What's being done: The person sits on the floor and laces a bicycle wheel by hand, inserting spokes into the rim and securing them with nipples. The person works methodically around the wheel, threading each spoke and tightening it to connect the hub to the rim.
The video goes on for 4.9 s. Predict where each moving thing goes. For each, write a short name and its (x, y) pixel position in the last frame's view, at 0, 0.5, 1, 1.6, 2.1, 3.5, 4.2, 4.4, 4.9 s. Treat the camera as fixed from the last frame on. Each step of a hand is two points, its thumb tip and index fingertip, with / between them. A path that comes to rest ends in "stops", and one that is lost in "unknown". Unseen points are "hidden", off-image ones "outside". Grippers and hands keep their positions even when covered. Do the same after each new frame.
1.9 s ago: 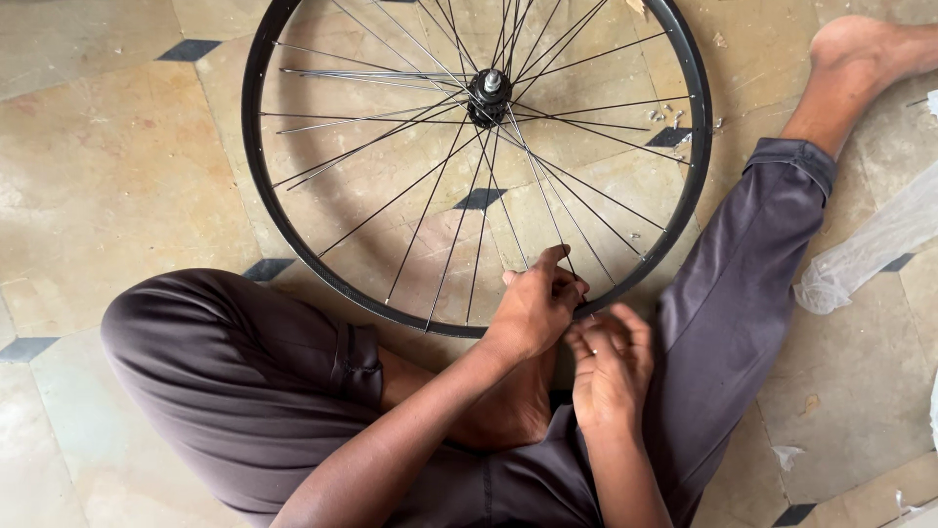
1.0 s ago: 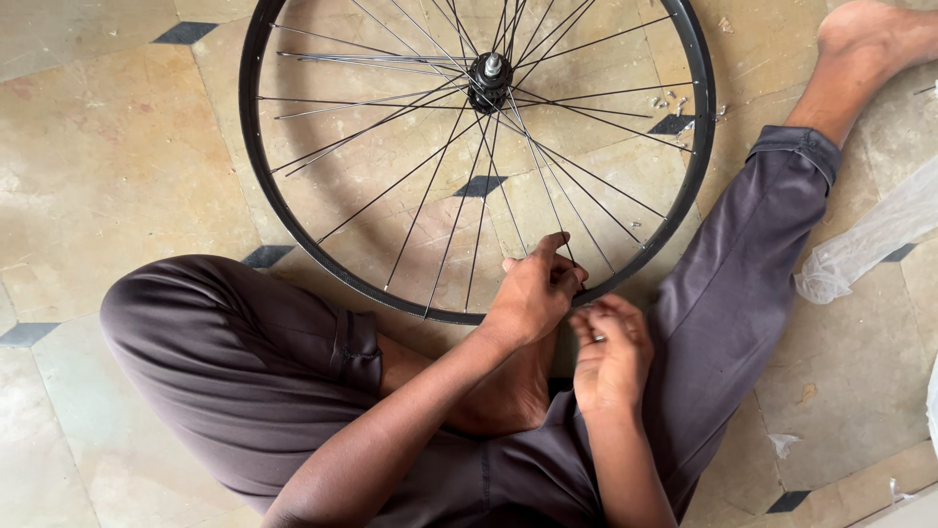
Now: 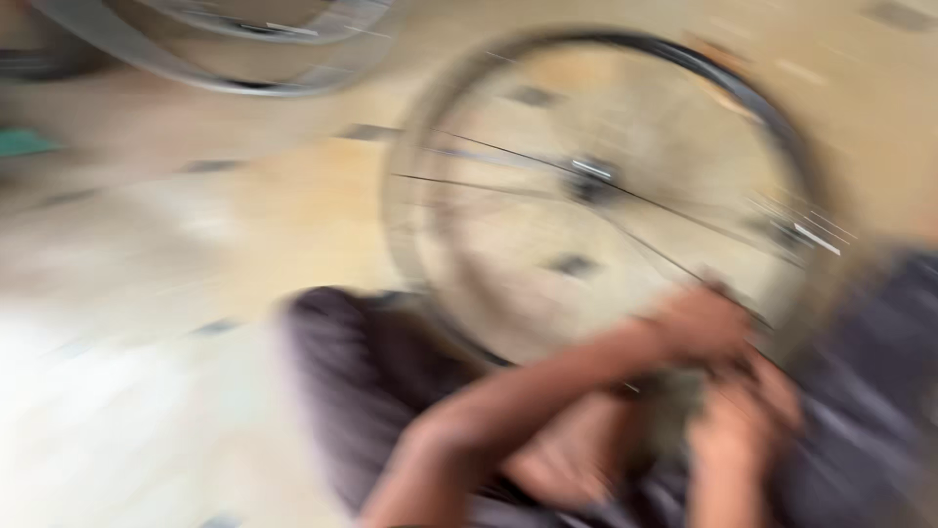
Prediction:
black bicycle wheel with spokes: (598, 194) hidden hidden (566, 189) (565, 189) (560, 187) stops

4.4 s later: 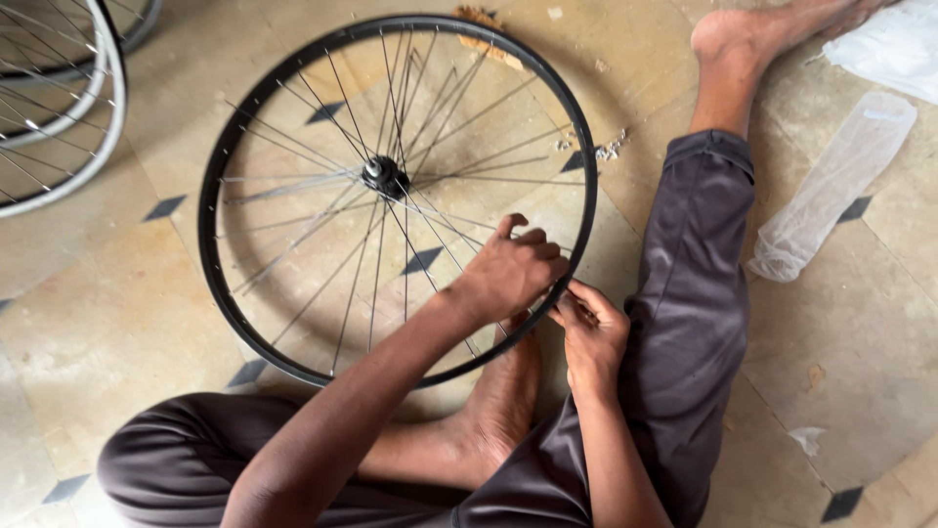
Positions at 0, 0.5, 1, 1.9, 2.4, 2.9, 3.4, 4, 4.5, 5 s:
black bicycle wheel with spokes: (393, 188) (389, 189) (389, 189) (372, 154) (371, 172) (392, 177) (410, 179) (414, 176) stops
left hand: (542, 285)/(552, 281) (549, 288)/(549, 276) (508, 296)/(516, 274) (436, 227)/(438, 210) (437, 241)/(435, 219) (435, 270)/(445, 243) (486, 263)/(426, 232) (495, 269)/(461, 269) (480, 352)/(495, 314) (489, 324)/(474, 299)
right hand: (561, 291)/(560, 279) (562, 292)/(563, 281) (559, 295)/(559, 286) (573, 292)/(572, 280) (512, 303)/(497, 293) (537, 292)/(528, 281) (592, 277)/(593, 265) (543, 352)/(571, 325) (510, 357)/(546, 319) (508, 363)/(552, 313)

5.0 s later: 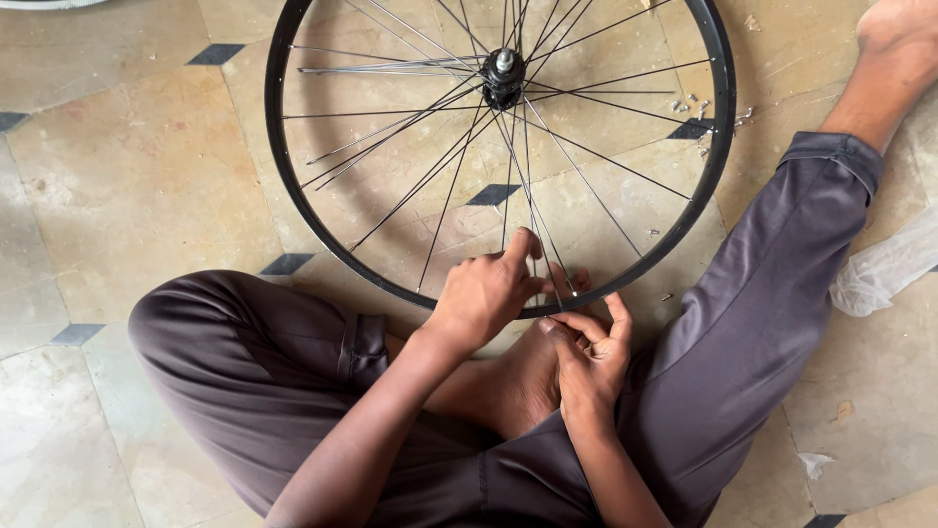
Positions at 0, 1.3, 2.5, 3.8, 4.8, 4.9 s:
left hand: (543, 284)/(533, 253) (538, 294)/(552, 290) (546, 293)/(559, 290) (550, 308)/(573, 286) (579, 277)/(608, 271) (584, 278)/(609, 268)
right hand: (544, 325)/(602, 287) (548, 318)/(602, 284) (552, 314)/(617, 275) (545, 315)/(608, 277) (582, 304)/(595, 298) (584, 304)/(597, 296)

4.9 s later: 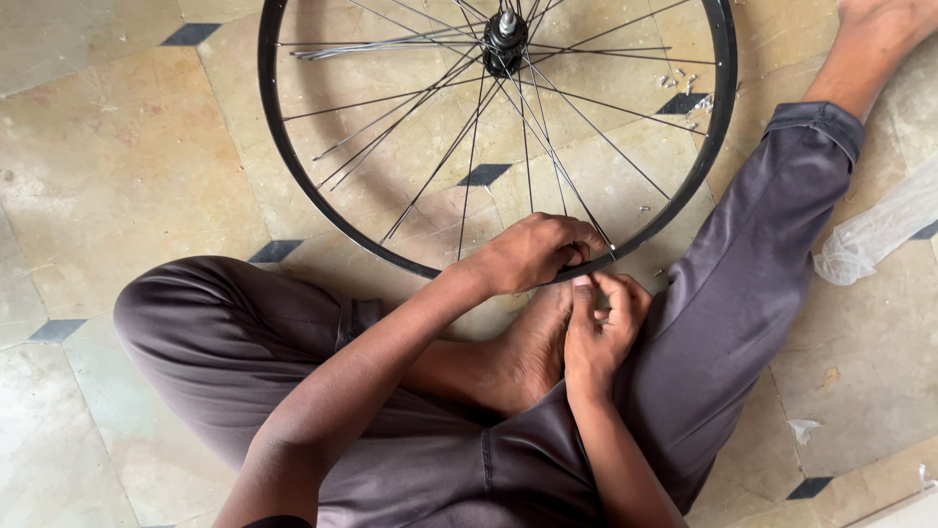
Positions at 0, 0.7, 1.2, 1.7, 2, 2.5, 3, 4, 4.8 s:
left hand: (577, 257)/(601, 247) (576, 253)/(595, 246) (568, 260)/(595, 248) (558, 264)/(583, 251) (557, 260)/(579, 249) (564, 265)/(585, 248) (563, 259)/(585, 246) (565, 253)/(588, 234) (568, 255)/(592, 240)
right hand: (577, 283)/(590, 275) (568, 283)/(585, 278) (567, 284)/(581, 278) (556, 286)/(569, 279) (553, 287)/(570, 278) (556, 287)/(570, 277) (560, 284)/(576, 275) stops

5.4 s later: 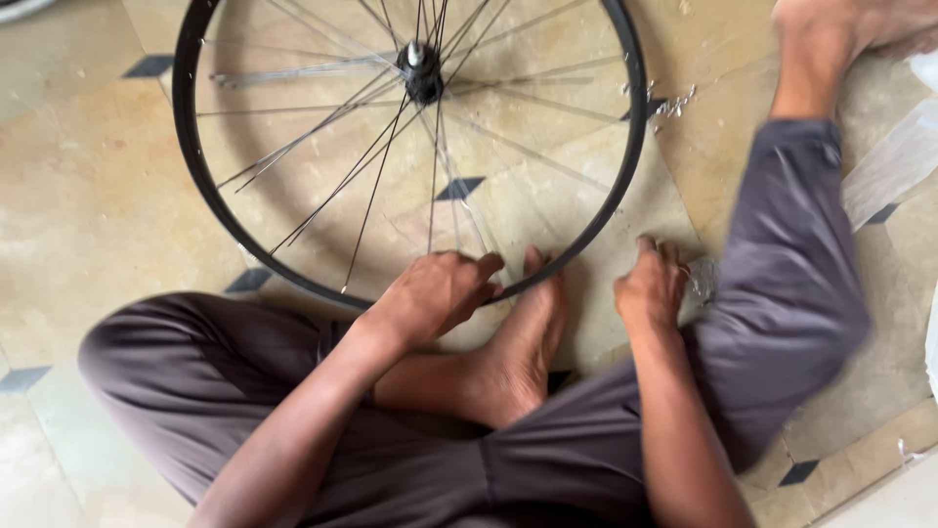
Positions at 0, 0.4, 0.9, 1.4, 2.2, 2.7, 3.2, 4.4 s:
left hand: (500, 289)/(499, 269) (533, 280)/(546, 255) (523, 268)/(525, 272) (520, 261)/(523, 265) (528, 264)/(531, 262) (546, 263)/(531, 257) (543, 270)/(533, 243) (536, 256)/(522, 239)
right hand: (629, 276)/(638, 243) (608, 269)/(608, 261) (539, 287)/(584, 252) (540, 290)/(585, 255) (541, 289)/(588, 250) (537, 288)/(583, 250) (539, 288)/(575, 251) (553, 284)/(590, 242)

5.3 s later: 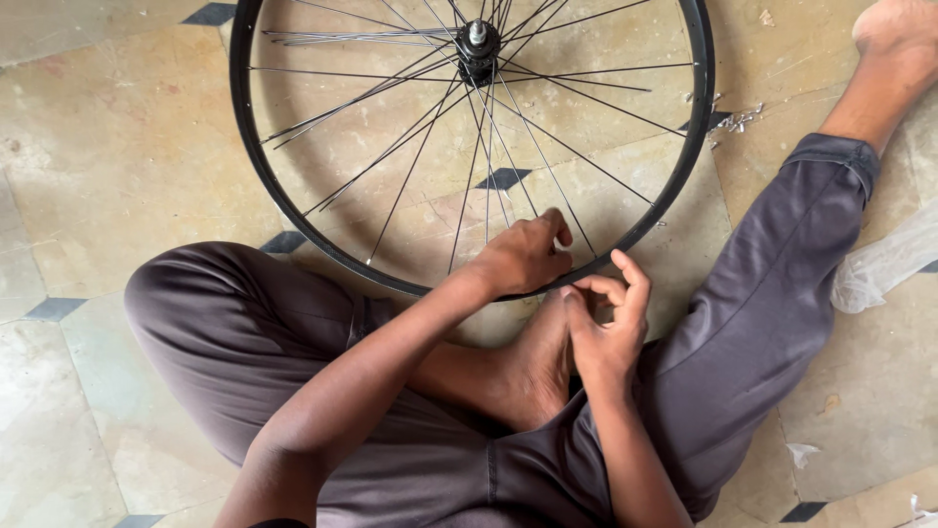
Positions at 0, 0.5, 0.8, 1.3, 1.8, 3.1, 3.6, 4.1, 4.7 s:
black bicycle wheel with spokes: (473, 66) (475, 65) (473, 64) (448, 100) (442, 104) (439, 103) (433, 102) (425, 94) (444, 80)
left hand: (562, 260)/(559, 240) (566, 260)/(556, 236) (562, 252)/(556, 233) (513, 295)/(510, 275) (509, 137)/(478, 110) (548, 174)/(565, 183) (545, 182)/(561, 200) (566, 234)/(571, 242) (548, 289)/(558, 280)
right hand: (568, 291)/(616, 254) (572, 288)/(601, 250) (583, 283)/(595, 250) (526, 312)/(540, 293) (483, 317)/(499, 300) (568, 94)/(561, 75) (556, 76)/(565, 84) (714, 137)/(718, 117) (661, 235)/(660, 223)

